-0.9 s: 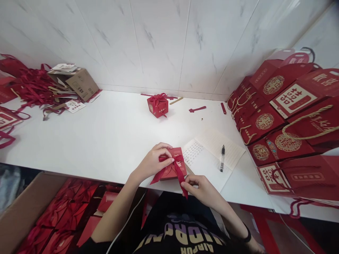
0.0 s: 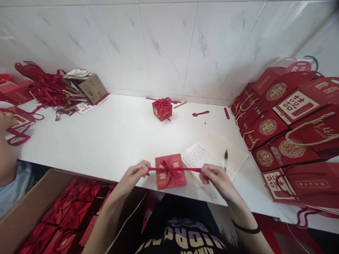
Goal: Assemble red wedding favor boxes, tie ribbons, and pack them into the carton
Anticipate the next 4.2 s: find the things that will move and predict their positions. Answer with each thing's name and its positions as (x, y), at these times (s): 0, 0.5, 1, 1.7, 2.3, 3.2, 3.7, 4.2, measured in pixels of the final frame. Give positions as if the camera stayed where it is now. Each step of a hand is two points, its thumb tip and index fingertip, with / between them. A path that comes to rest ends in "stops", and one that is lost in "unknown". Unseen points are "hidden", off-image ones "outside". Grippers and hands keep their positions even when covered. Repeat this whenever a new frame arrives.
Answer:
red favor box: (171, 171) (171, 171) (171, 171) (172, 168) (170, 168) (171, 165) stops
red satin ribbon: (171, 169) (171, 159) (170, 166) (174, 169) (171, 168) (171, 170) (171, 166) (172, 165)
left hand: (149, 167)/(149, 174) (138, 132)/(160, 124) (136, 131)/(137, 148) (167, 162)/(170, 161) (164, 159)/(167, 161) stops
right hand: (201, 167)/(205, 180) (212, 128)/(202, 134) (202, 147)/(198, 174) (173, 160)/(174, 163) (176, 160)/(173, 161) stops

